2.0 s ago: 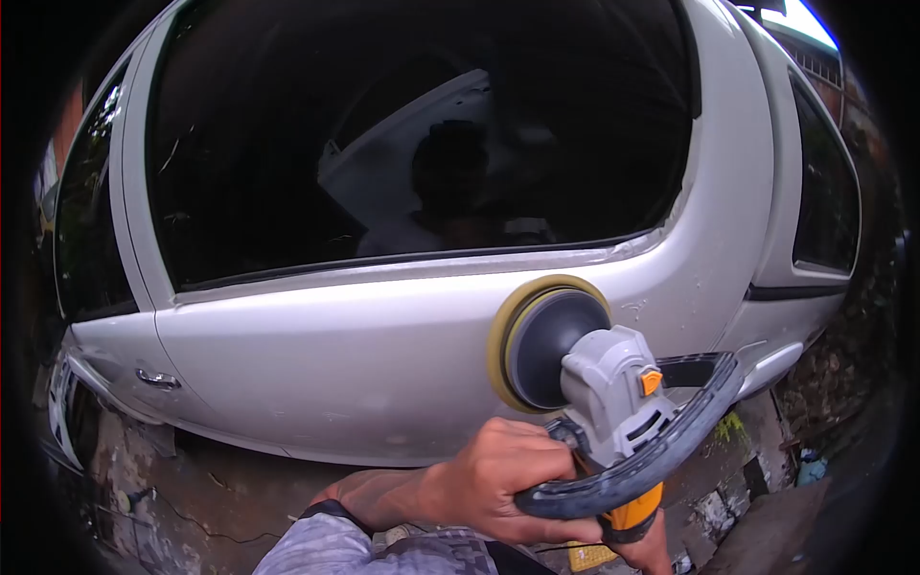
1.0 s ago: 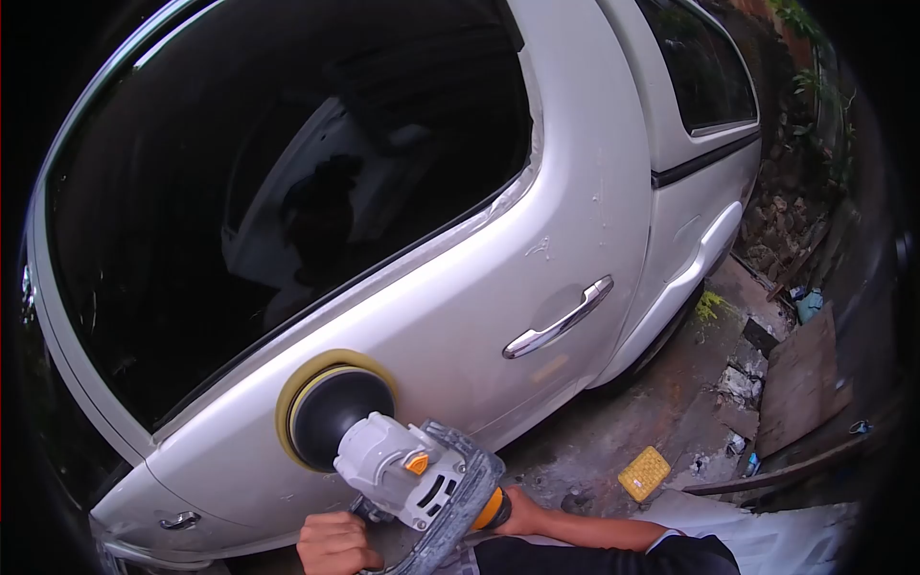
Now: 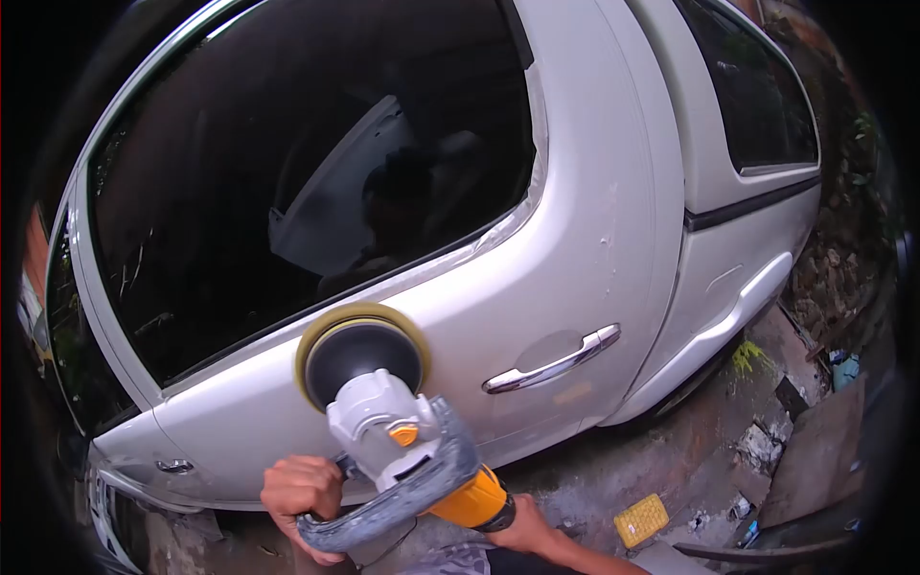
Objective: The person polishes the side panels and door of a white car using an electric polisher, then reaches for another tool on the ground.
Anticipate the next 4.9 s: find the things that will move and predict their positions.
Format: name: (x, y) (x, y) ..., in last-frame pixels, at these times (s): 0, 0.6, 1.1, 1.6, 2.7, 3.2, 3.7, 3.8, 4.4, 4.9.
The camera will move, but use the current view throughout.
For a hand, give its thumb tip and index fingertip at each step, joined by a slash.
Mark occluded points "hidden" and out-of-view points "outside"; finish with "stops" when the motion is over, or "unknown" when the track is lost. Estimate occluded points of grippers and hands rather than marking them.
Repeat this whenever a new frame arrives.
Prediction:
orange and grey electric polisher: (391, 434) (403, 481) (495, 443) (506, 441) (474, 486) (501, 488) (580, 454) (597, 447) (656, 402) (655, 340)
left hand: (354, 558)/(329, 518) (359, 571)/(341, 531) (475, 544)/(434, 508) (480, 552)/(461, 515) (465, 571)/(441, 543) (483, 561)/(455, 540) (598, 519)/(574, 506) (617, 507)/(604, 493) (697, 451)/(674, 441) (699, 416)/(670, 400)
right hand: (479, 521)/(480, 504) (457, 536)/(455, 518) (475, 521)/(473, 487) unknown

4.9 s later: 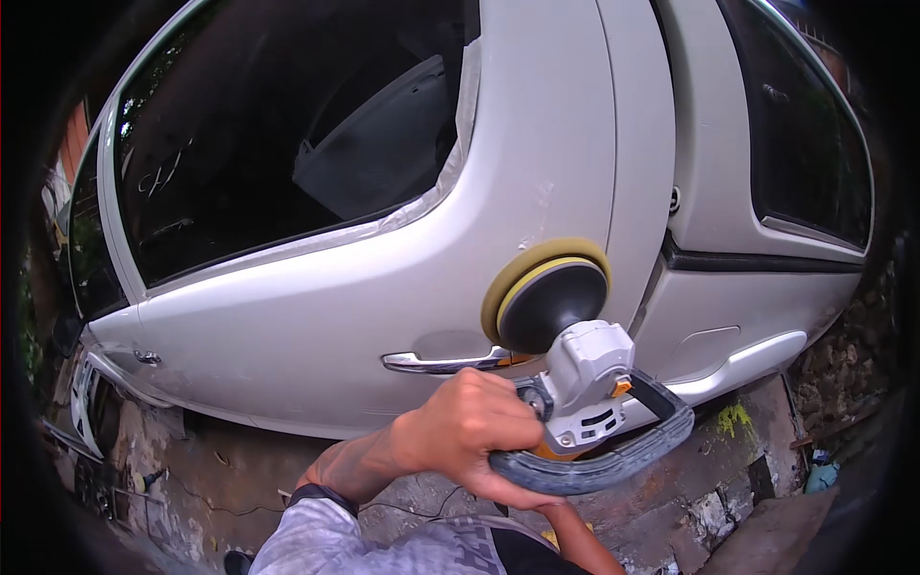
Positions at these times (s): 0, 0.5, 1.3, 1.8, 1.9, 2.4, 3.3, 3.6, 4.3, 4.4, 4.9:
orange and grey electric polisher: (586, 377) (394, 396) (643, 344) (438, 335) (374, 353) (464, 383) (503, 374) (352, 397) (347, 422) (358, 424) (347, 430)
left hand: (545, 489)/(509, 454) (300, 478)/(304, 444) (627, 451)/(574, 416) (344, 481)/(333, 427) (277, 492)/(292, 428) (419, 485)/(396, 456) (399, 492)/(363, 446) (265, 444)/(264, 441) (270, 471)/(271, 453) (284, 476)/(279, 458) (296, 511)/(278, 471)
right hand: (499, 504)/(499, 480) (443, 475)/(448, 454) (552, 476)/(565, 452) (501, 475)/(509, 452) (482, 477)/(486, 452) (519, 486)/(521, 461) (495, 501)/(489, 477) (412, 495)/(416, 438) (337, 479)/(361, 405) stops

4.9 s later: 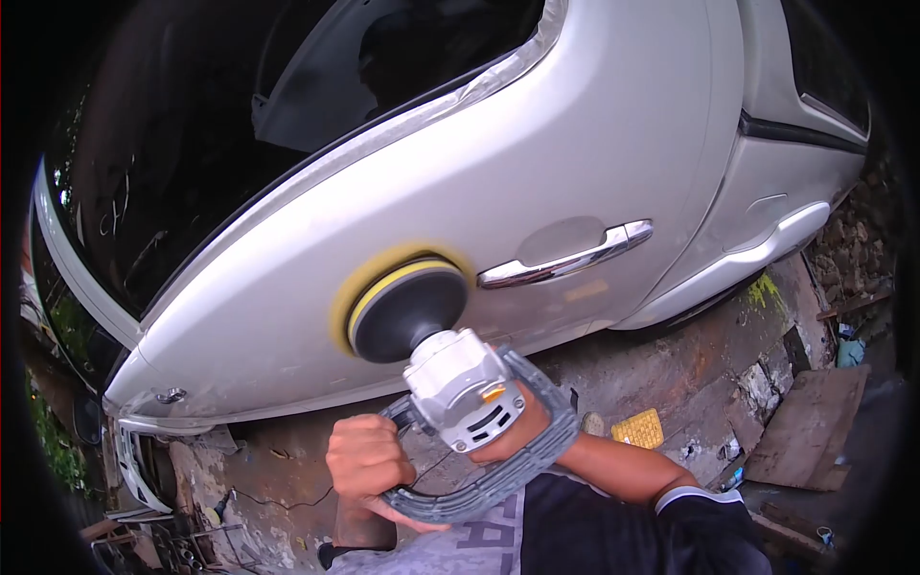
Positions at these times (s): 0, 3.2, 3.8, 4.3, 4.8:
orange and grey electric polisher: (463, 385) (643, 288) (424, 356) (636, 222) (727, 139)
left hand: (450, 520)/(401, 478) (634, 387)/(578, 400) (369, 457)/(372, 473) (717, 286)/(645, 343) (787, 212)/(749, 238)

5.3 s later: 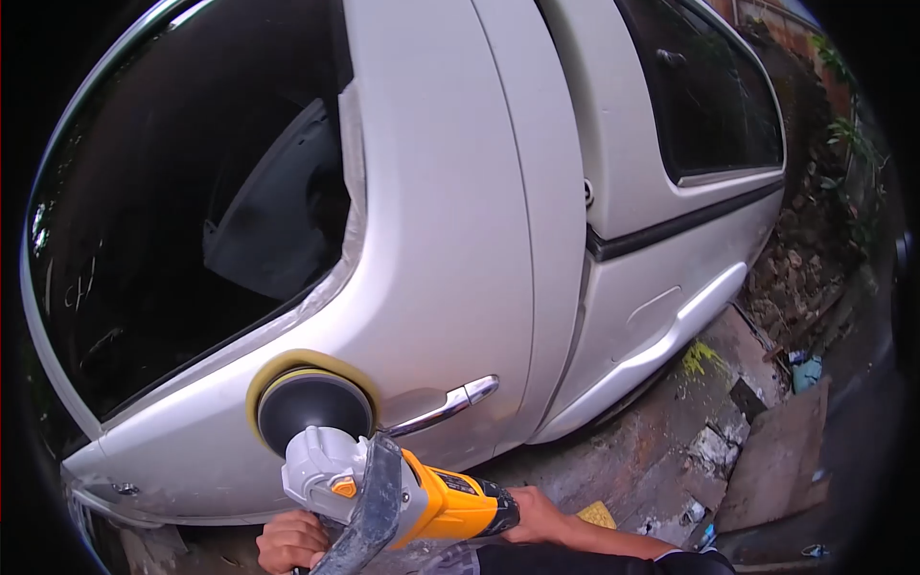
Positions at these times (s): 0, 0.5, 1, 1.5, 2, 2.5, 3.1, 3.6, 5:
orange and grey electric polisher: (352, 486) (565, 412) (631, 310) (540, 368) (296, 485) (309, 537) (494, 491) (574, 444) (401, 528)
left hand: (319, 555)/(309, 552) (563, 478)/(537, 483) (657, 397)/(644, 398) (517, 485)/(487, 516) (228, 543)/(233, 562) (278, 569)/outside (486, 545)/(467, 545) (567, 499)/(567, 489) (376, 567)/(361, 574)
right hand: (497, 523)/(487, 499) (553, 489)/(555, 470) (588, 454)/(583, 436) (532, 498)/(526, 474) (396, 570)/(379, 515) (334, 571)/(323, 525) unknown

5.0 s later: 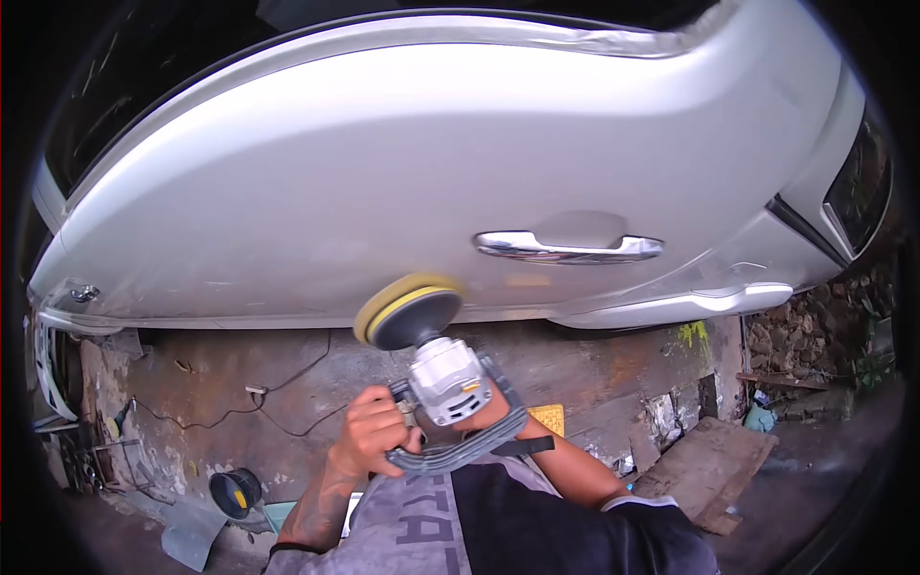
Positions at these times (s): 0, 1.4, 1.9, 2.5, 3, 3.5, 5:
orange and grey electric polisher: (448, 379) (288, 373) (442, 381) (622, 352) (549, 364) (389, 372) (561, 342)
left hand: (414, 430)/(394, 439) (277, 429)/(260, 446) (418, 434)/(393, 441) (603, 399)/(607, 391) (531, 413)/(503, 419) (315, 417)/(293, 423) (496, 417)/(488, 405)
right hand: (441, 423)/(432, 378) (340, 407)/(330, 342) (444, 415)/(437, 365) (566, 376)/(569, 335) (511, 412)/(512, 372) (381, 416)/(379, 372) (478, 435)/(464, 416)

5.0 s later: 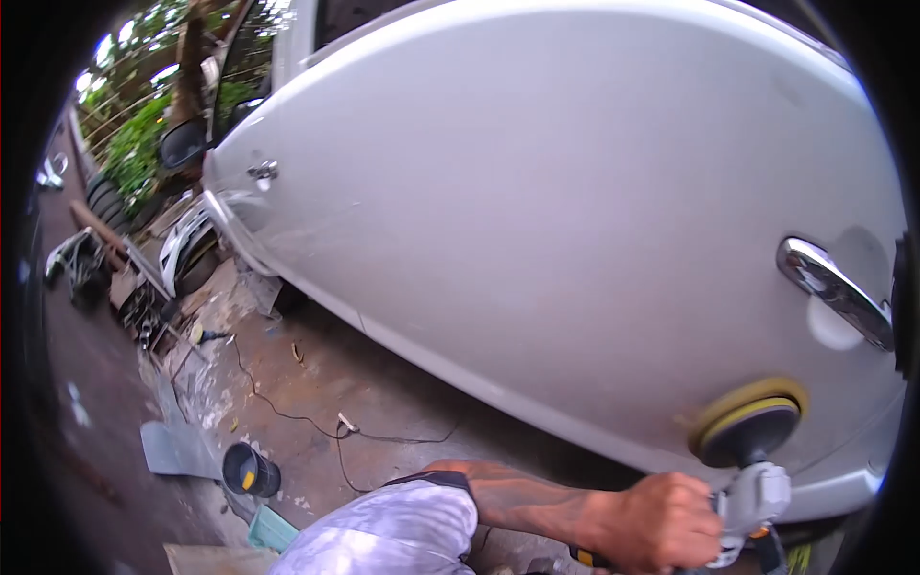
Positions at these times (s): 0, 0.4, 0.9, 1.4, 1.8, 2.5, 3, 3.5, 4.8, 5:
orange and grey electric polisher: (750, 503) (747, 443) (423, 387) (524, 429) (630, 476) (510, 420) (668, 488) (481, 410) (504, 445) (475, 439)
left hand: (670, 569)/(675, 546) outside/(634, 534) (301, 396)/(337, 384) (423, 492)/(435, 453) (555, 538)/(541, 498) (410, 467)/(426, 430) (604, 551)/(590, 521) (414, 475)/(413, 442) (441, 494)/(444, 463) (405, 475)/(415, 446)
right hand: outside/(561, 573) (580, 504)/(595, 495) (476, 481)/(500, 463) (526, 496)/(538, 484) (566, 496)/(576, 492) (540, 488)/(550, 475) (585, 515)/(600, 508) (514, 478)/(522, 467) (518, 510)/(531, 498) (509, 504)/(526, 492)

